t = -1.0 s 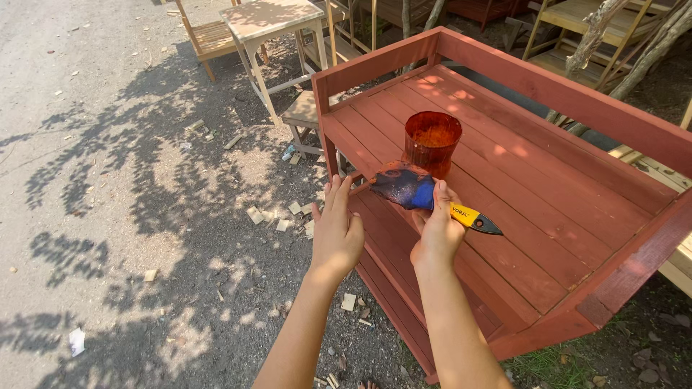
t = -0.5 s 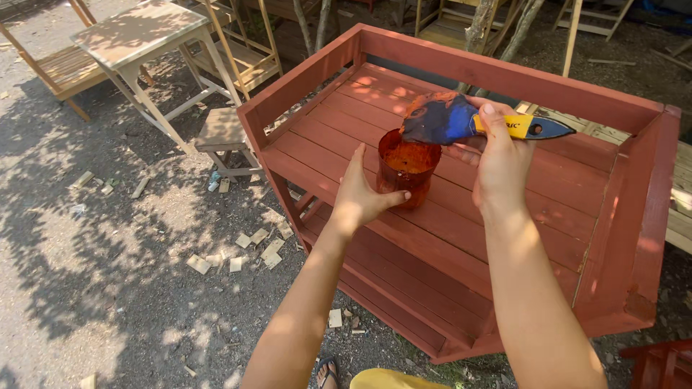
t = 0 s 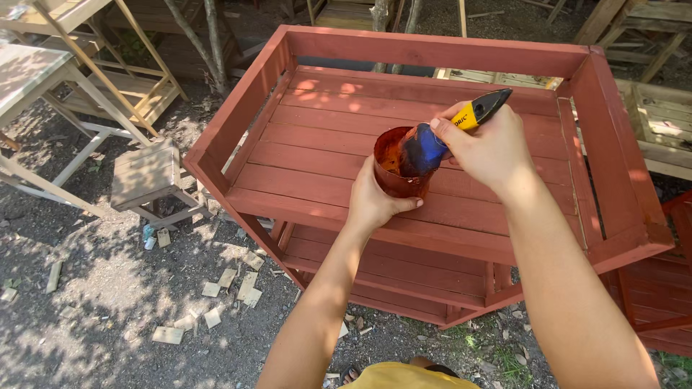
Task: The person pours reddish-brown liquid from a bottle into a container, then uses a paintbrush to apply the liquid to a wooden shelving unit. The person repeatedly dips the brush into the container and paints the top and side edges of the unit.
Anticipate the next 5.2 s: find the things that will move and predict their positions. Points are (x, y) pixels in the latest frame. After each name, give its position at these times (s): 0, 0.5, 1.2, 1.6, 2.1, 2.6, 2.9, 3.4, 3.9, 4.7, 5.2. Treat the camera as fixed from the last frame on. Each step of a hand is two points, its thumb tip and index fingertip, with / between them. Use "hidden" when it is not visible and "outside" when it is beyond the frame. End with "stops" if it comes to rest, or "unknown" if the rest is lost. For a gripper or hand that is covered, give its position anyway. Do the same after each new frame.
paintbrush with yellow, blue and black handle: (446, 132) (468, 125) (456, 146) (511, 146) (538, 156) (532, 145) (515, 135) (508, 134) (530, 138) (496, 140) (522, 164)
red-stained plastic container: (401, 164) (421, 166) (447, 161) (487, 157) (503, 152) (466, 130) (446, 122) (432, 122) (433, 121) (395, 112) (407, 121)
left hand: (421, 204)/(392, 155) (424, 199)/(392, 144) (446, 194)/(408, 140) (471, 195)/(437, 139) (487, 192)/(457, 141) (467, 171)/(432, 126) (450, 160)/(413, 120) (437, 160)/(402, 122) (439, 157)/(403, 118) (405, 143)/(370, 113) (502, 169)/(501, 152)
right hand: (437, 120)/(437, 121) (450, 113)/(452, 118) (439, 142)/(447, 136) (503, 133)/(503, 129) (539, 142)/(536, 138) (547, 134)/(544, 127) (517, 134)/(522, 119) (498, 134)/(500, 117) (524, 136)/(529, 120) (496, 145)/(506, 128) (511, 175)/(527, 154)

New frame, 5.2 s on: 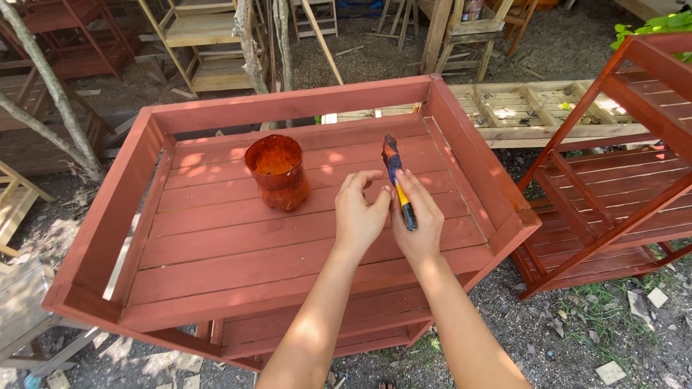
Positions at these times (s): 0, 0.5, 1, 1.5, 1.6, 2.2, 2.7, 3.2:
paintbrush with yellow, blue and black handle: (398, 182) (442, 176) (458, 172) (446, 150) (440, 141) (438, 130) (437, 125) (441, 137)
left hand: (385, 189)/(380, 175) (407, 190)/(399, 164) (412, 184)/(407, 160) (413, 182)/(408, 158) (411, 180)/(406, 157) (404, 177)/(396, 153) stops
right hand: (393, 193)/(398, 173) (433, 186)/(437, 177) (451, 186)/(453, 170) (440, 163)/(442, 149) (435, 151)/(436, 137) (431, 141)/(436, 128) (431, 137)/(435, 124) (432, 149)/(439, 136)

